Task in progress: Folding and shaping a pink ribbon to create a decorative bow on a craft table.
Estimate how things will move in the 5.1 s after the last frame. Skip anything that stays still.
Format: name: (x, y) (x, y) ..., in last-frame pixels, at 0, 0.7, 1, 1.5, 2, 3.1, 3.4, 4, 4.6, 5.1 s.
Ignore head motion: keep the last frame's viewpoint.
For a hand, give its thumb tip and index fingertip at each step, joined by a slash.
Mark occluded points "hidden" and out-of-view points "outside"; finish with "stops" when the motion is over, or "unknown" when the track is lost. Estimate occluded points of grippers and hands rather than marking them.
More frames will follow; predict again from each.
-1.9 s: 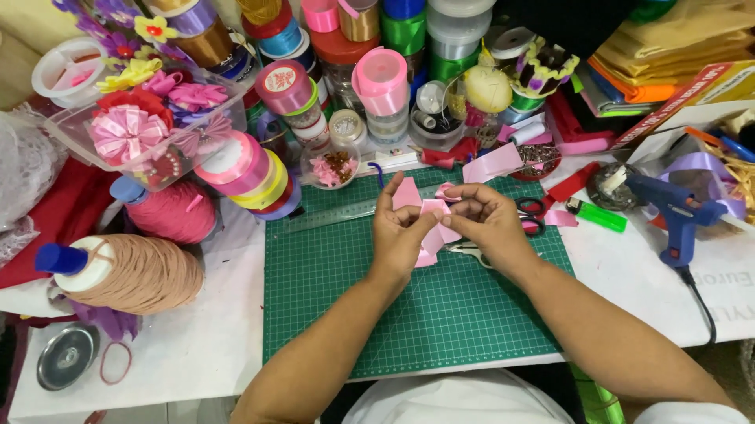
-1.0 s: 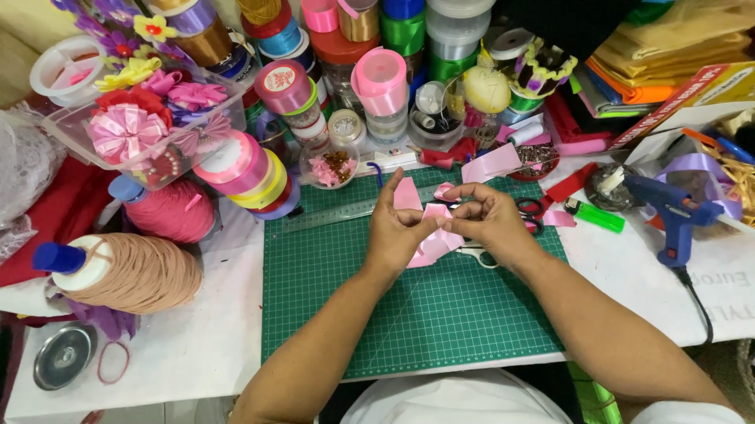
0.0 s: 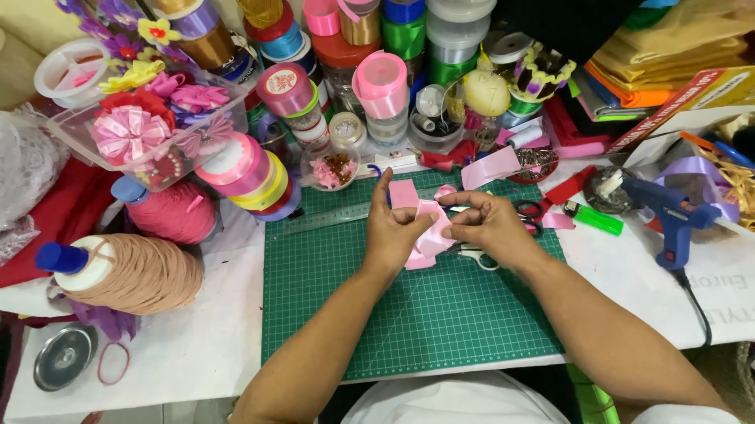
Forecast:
small folded pink satin ribbon: (434, 228) (436, 231) (436, 232) (438, 237) (429, 232) (424, 211) (422, 210) (424, 209) (427, 214) (429, 218)
left hand: (434, 219)/(388, 172) (436, 219)/(398, 180) (435, 220)/(400, 176) (437, 225)/(397, 170) (429, 217)/(387, 170) (426, 206)/(381, 180) (425, 207)/(381, 181) (429, 208)/(389, 177) (430, 212)/(397, 179) (430, 216)/(395, 178)
right hand: (444, 236)/(440, 201) (440, 227)/(439, 216) (436, 228)/(436, 226) (439, 231)/(436, 230) (438, 234)/(437, 229) (417, 237)/(416, 233) (418, 231)/(418, 228) (430, 213)/(428, 212) (432, 216)/(438, 211) (434, 219)/(439, 215)

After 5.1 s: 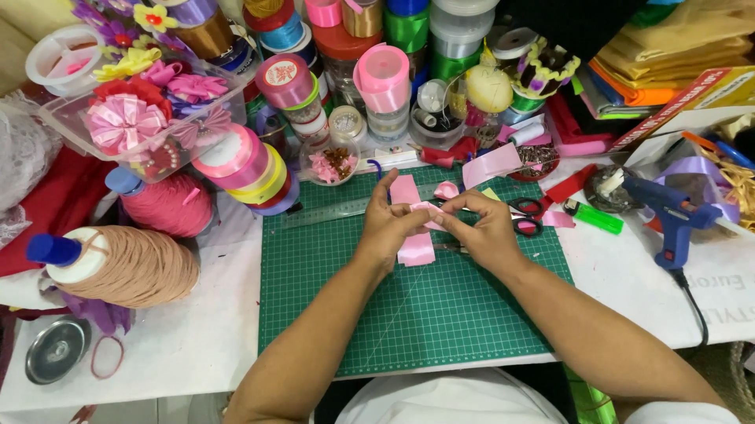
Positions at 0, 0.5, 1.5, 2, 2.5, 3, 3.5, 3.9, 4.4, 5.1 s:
small folded pink satin ribbon: (429, 216) (441, 207) (442, 207) (443, 208) (442, 209) (437, 209) (432, 204) (432, 204) (440, 209) (443, 211)
left hand: (431, 214)/(396, 174) (442, 208)/(386, 170) (440, 209)/(396, 166) (441, 209)/(397, 167) (439, 208)/(395, 169) (435, 208)/(386, 166) (427, 203)/(376, 165) (427, 203)/(376, 165) (437, 209)/(390, 161) (441, 213)/(396, 162)

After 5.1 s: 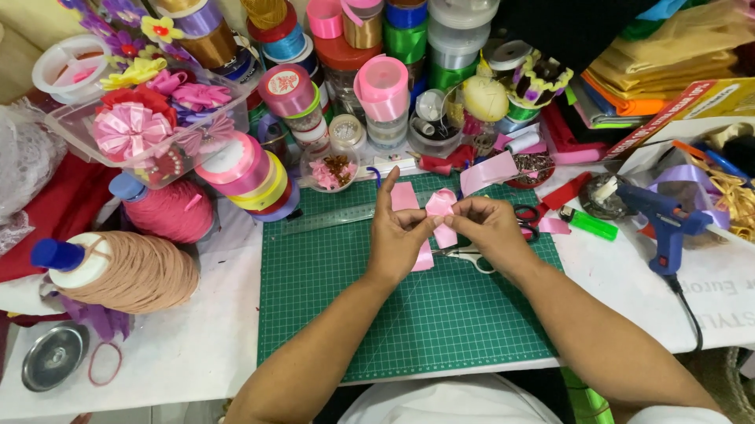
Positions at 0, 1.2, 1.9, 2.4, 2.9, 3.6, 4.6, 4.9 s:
small folded pink satin ribbon: (441, 218) (443, 215) (438, 237) (441, 232) (439, 218) (450, 222) (455, 222) (448, 229)
left hand: (439, 220)/(394, 170) (444, 226)/(413, 171) (435, 230)/(433, 198) (435, 245)/(431, 198) (434, 227)/(415, 177) (444, 233)/(431, 178) (448, 235)/(464, 224) (446, 231)/(455, 218)
right hand: (442, 222)/(445, 219) (444, 221)/(450, 223) (442, 234)/(446, 242) (443, 233)/(443, 240) (465, 202)/(463, 189) (445, 216)/(445, 214) (451, 209)/(453, 205) (448, 219)/(452, 208)

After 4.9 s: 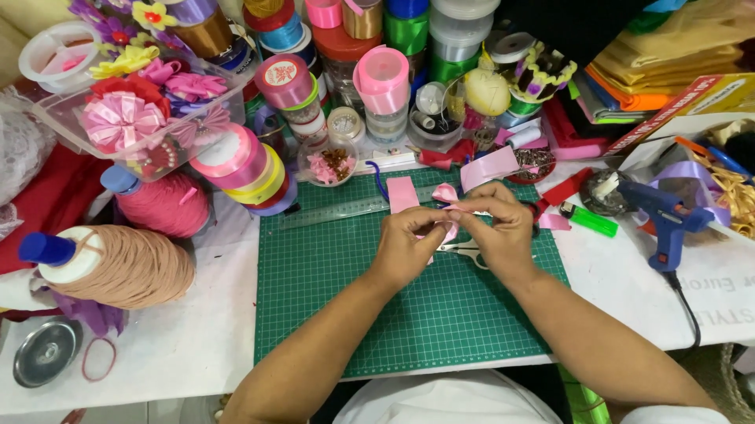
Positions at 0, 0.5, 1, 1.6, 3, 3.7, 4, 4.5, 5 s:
small folded pink satin ribbon: (449, 224) (441, 221) (436, 220) (434, 218) (445, 214) (444, 217) stops
left hand: (447, 226)/(457, 213) (437, 218)/(429, 209) (433, 219)/(423, 195) (421, 213)/(415, 183) (446, 219)/(422, 175) (441, 219)/(416, 175) (442, 220)/(415, 173) (442, 222)/(416, 176) (445, 226)/(417, 176)
right hand: (450, 214)/(454, 203) (439, 222)/(441, 218) (433, 227)/(435, 221) (429, 231)/(431, 218) (442, 209)/(441, 206) stops

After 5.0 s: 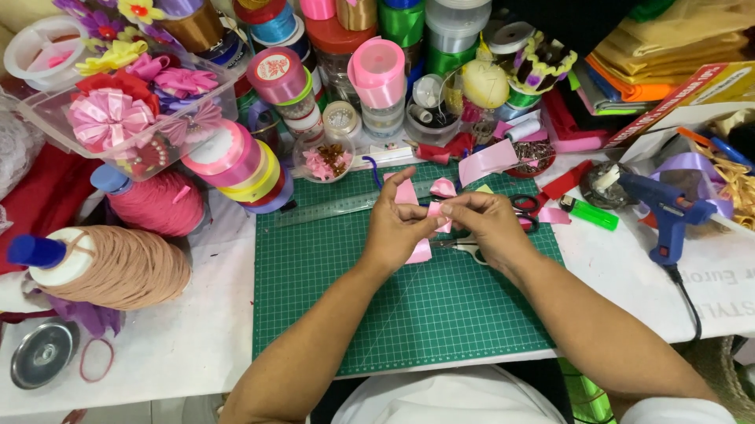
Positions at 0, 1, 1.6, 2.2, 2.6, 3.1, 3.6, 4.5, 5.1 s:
right hand: (441, 208)/(441, 201) (445, 211)/(440, 211) stops

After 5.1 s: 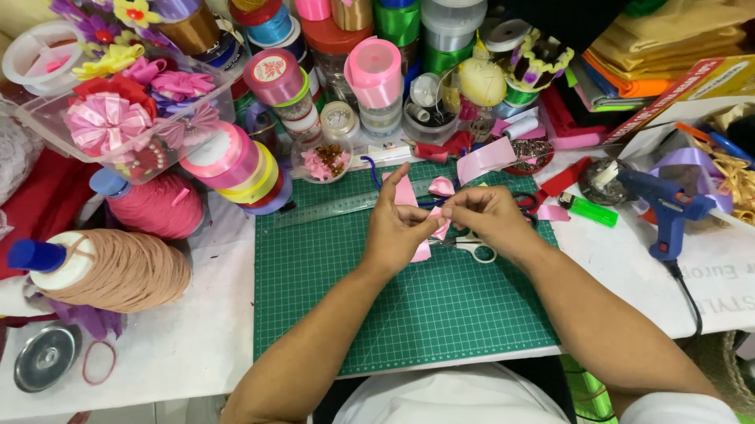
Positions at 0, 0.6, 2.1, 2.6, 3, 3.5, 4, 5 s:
small folded pink satin ribbon: (440, 224) (433, 218) (423, 123) (442, 157) (441, 157) (439, 155) (440, 154) (444, 164)
left hand: (442, 222)/(407, 165) (437, 216)/(402, 166) (425, 118)/(368, 50) (454, 149)/(390, 51) (454, 149)/(390, 52) (443, 149)/(391, 69) (448, 147)/(391, 63) (454, 155)/(399, 70)
right hand: (442, 213)/(440, 212) (438, 198)/(434, 195) (477, 129)/(465, 114) (477, 154)/(458, 128) (474, 152)/(456, 129) (473, 149)/(455, 126) (465, 147)/(453, 127) (468, 150)/(457, 140)

